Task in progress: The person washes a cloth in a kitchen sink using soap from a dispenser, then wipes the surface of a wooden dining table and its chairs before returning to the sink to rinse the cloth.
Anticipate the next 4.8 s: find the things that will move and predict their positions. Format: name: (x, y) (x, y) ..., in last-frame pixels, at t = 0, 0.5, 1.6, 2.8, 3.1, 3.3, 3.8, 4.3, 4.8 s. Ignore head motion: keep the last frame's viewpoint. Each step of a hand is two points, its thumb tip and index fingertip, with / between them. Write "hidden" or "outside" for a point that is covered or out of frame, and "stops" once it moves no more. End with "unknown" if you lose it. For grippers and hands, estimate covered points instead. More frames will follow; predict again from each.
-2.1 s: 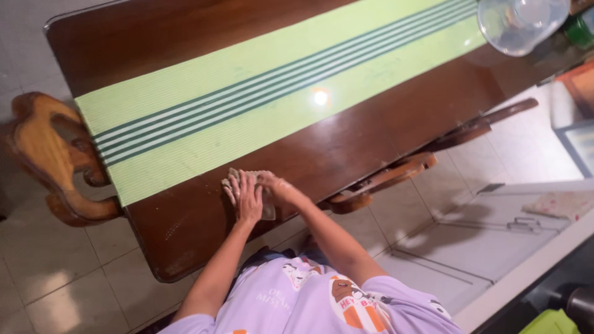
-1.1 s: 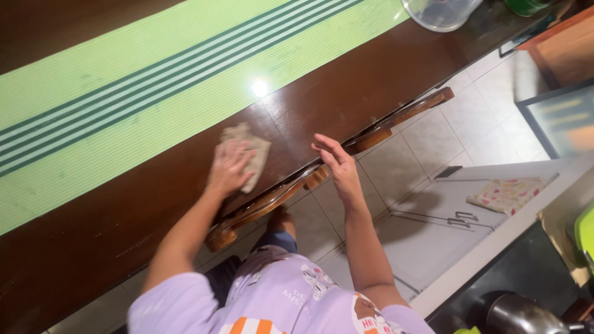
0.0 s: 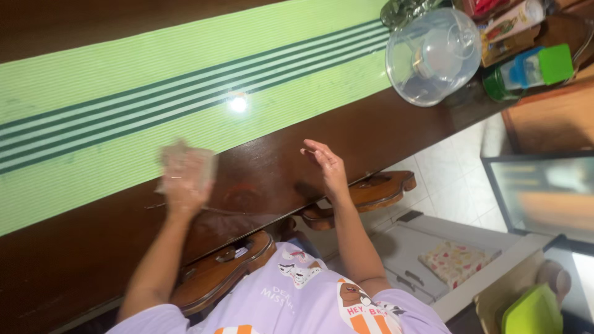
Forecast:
beige cloth: (187, 171) (300, 158) (258, 104) (123, 91) (182, 74) (198, 32) (88, 40) (60, 7) outside
left hand: (208, 175)/(194, 152) (316, 178)/(317, 155) (153, 145)/(129, 135) (147, 137)/(118, 129) (147, 137)/(119, 130) (149, 134)/(121, 127) (151, 134)/(124, 124) (153, 130)/(129, 122) (153, 131)/(129, 122)
right hand: (317, 151)/(307, 142) (320, 148)/(312, 139) (246, 104)/(241, 84) (117, 104)/(97, 79) (170, 79)/(163, 66) (182, 42)/(179, 13) (87, 59)/(67, 30) (69, 36)/(36, 11) outside

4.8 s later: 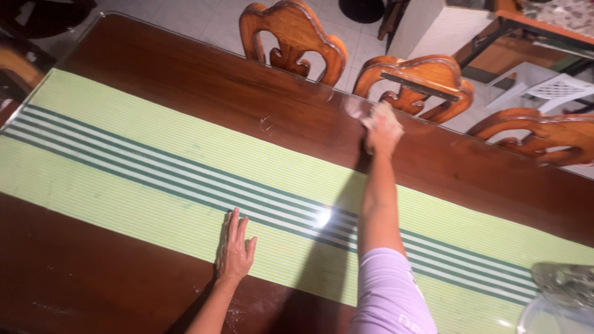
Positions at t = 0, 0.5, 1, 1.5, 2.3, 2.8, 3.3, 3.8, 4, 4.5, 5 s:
beige cloth: (382, 122) (316, 182) outside outside outside outside outside outside outside outside outside
left hand: (254, 235)/(244, 215) (256, 236)/(246, 218) (259, 238)/(252, 222) outside outside outside outside outside outside outside outside
right hand: (370, 125)/(383, 108) (307, 197)/(311, 178) (416, 327)/(437, 318) outside outside outside outside outside outside outside outside

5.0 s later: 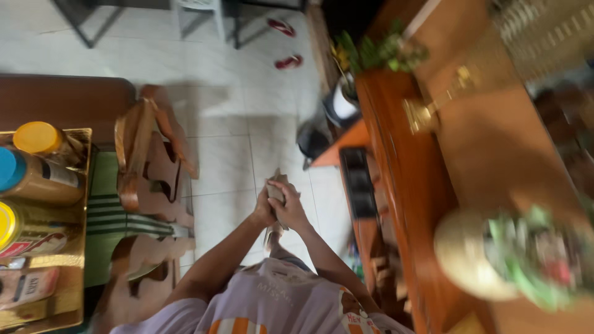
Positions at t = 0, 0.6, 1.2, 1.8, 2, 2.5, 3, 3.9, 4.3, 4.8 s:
beige cloth: (277, 193) (224, 82) (104, 33) (77, 84) (67, 91) outside outside outside outside outside
left hand: (265, 182)/(286, 185) (201, 82)/(224, 76) (109, 45)/(101, 52) (66, 76)/(57, 95) (52, 78)/(48, 100) outside outside outside outside outside
right hand: (271, 199)/(271, 183) (227, 75)/(215, 59) (107, 12)/(87, 3) (68, 51)/(58, 59) (40, 42)/(33, 52) outside outside outside outside outside

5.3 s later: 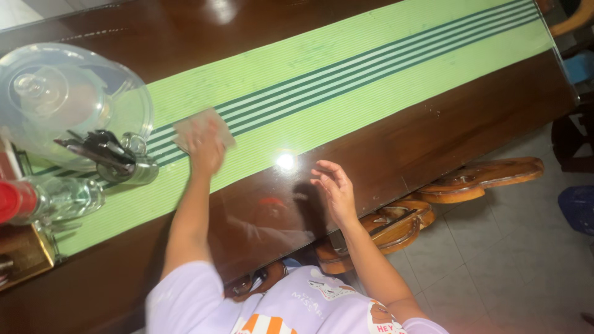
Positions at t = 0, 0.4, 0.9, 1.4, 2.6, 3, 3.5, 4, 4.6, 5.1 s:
beige cloth: (203, 133) (297, 167) (312, 127) (368, 177) (525, 112) (548, 90) (556, 59) outside outside outside
left hand: (222, 143)/(215, 121) (308, 179)/(308, 159) (325, 142)/(326, 123) (370, 199)/(372, 190) (525, 129)/(539, 115) (558, 101)/(558, 85) (567, 58)/(560, 45) outside outside outside
right hand: (323, 176)/(321, 164) (341, 181)/(343, 167) (375, 191)/(378, 178) (411, 195)/(411, 180) outside/(590, 128) outside outside outside outside outside

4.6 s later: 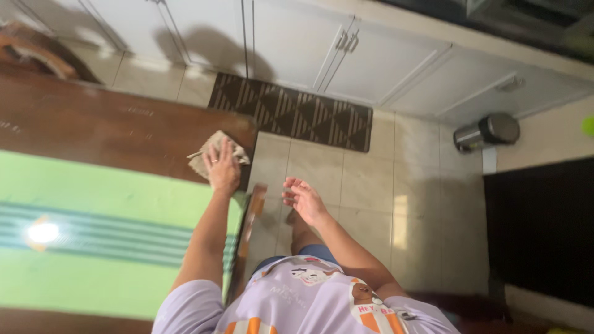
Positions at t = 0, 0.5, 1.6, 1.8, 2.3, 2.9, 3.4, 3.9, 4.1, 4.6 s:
beige cloth: (218, 156) (211, 100) outside outside outside outside outside outside outside outside
left hand: (236, 160)/(229, 144) (225, 90)/(219, 94) outside outside outside outside outside outside outside outside
right hand: (295, 187)/(290, 181) (333, 61)/(328, 57) outside outside outside outside outside outside outside outside

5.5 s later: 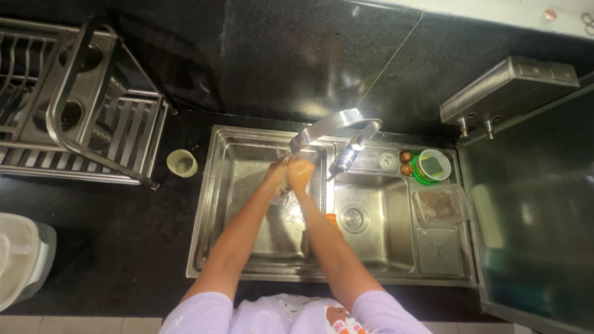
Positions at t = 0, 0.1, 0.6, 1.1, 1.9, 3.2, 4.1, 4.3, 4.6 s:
left hand: (287, 159)/(291, 161) (291, 158)/(298, 159) (271, 182)/(272, 178) (270, 153)/(282, 159) (295, 180)/(293, 159) (285, 158)/(288, 162) (278, 178)/(278, 175) (254, 148)/(265, 154) (266, 150)/(281, 157)
right hand: (287, 157)/(290, 165) (297, 156)/(299, 159) (293, 162)/(295, 156) (269, 172)/(270, 172) (295, 155)/(298, 143) (285, 167)/(288, 173) (295, 164)/(294, 158) (289, 182)/(298, 174) (275, 165)/(279, 173)

